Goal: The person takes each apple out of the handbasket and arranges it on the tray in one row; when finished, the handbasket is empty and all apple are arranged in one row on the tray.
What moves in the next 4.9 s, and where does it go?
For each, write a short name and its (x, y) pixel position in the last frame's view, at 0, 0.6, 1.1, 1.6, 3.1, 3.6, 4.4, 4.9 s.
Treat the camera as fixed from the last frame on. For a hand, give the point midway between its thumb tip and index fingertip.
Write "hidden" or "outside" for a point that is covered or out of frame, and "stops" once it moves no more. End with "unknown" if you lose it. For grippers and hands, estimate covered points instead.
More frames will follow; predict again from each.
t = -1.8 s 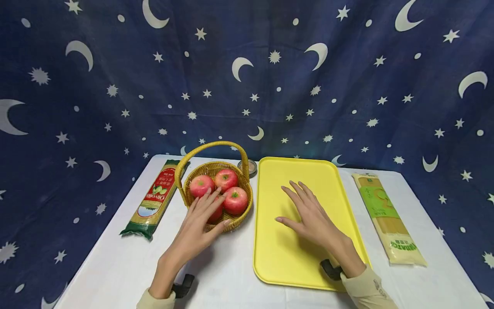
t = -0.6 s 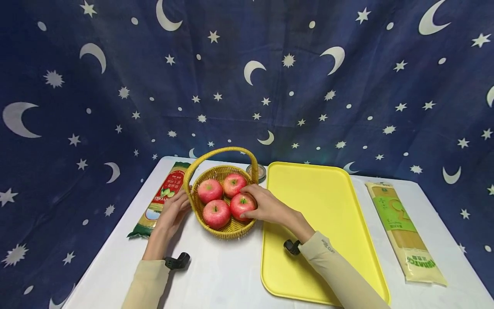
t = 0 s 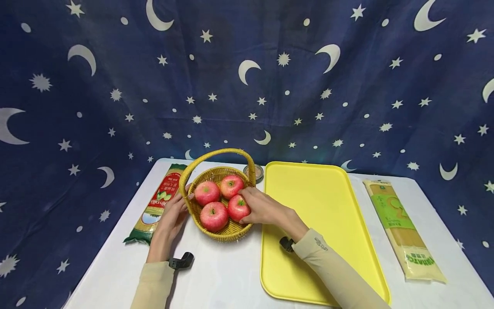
red apple: (239, 208) (244, 207) (266, 207) (286, 196) (287, 187) stops
right hand: (240, 210) (243, 209) (266, 208) (285, 196) (288, 183) (285, 184) (246, 201) (229, 205)

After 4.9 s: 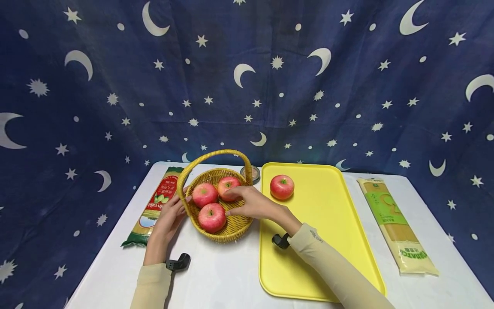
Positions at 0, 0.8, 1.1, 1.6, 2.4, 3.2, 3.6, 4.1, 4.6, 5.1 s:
red apple: (212, 218) (211, 217) (211, 217) (213, 217) (224, 210) (267, 206) (291, 197) (308, 190) stops
right hand: (226, 206) (212, 213) (212, 218) (213, 217) (226, 209) (268, 206) (292, 198) (311, 190) stops

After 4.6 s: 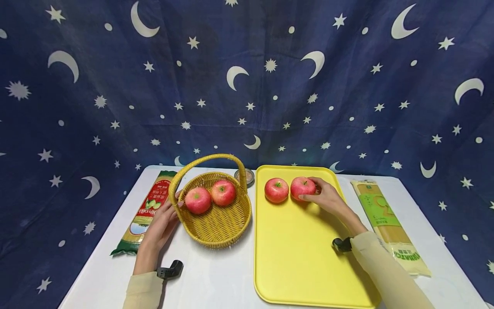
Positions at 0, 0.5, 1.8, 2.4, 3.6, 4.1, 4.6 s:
right hand: (307, 188) (305, 189) (294, 186) (261, 193) (224, 194) (216, 192) (214, 194)

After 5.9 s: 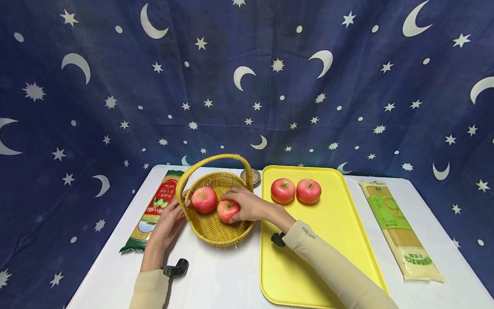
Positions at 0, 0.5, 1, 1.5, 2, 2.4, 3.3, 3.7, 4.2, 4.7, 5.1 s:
red apple: (228, 210) (228, 209) (228, 208) (234, 210) (256, 214) (279, 214) (287, 212) (285, 212) stops
right hand: (226, 212) (226, 210) (226, 207) (233, 210) (255, 214) (278, 213) (287, 211) (284, 212) (282, 212) (282, 205) (266, 201)

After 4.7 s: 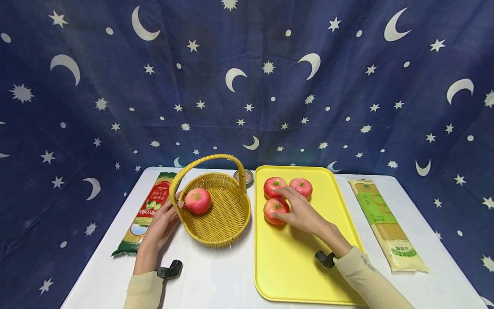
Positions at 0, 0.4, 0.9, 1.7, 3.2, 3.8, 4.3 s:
right hand: (275, 203) (259, 200) (233, 197) (210, 194) (195, 198) (196, 199) (206, 195)

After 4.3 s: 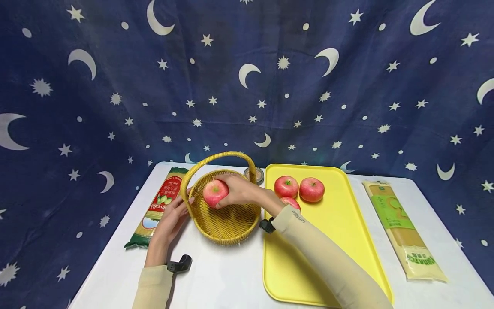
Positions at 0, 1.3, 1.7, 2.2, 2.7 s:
red apple: (216, 193) (285, 204) (309, 206) (318, 209) (315, 211)
right hand: (216, 192) (285, 203) (311, 204) (321, 207) (318, 209)

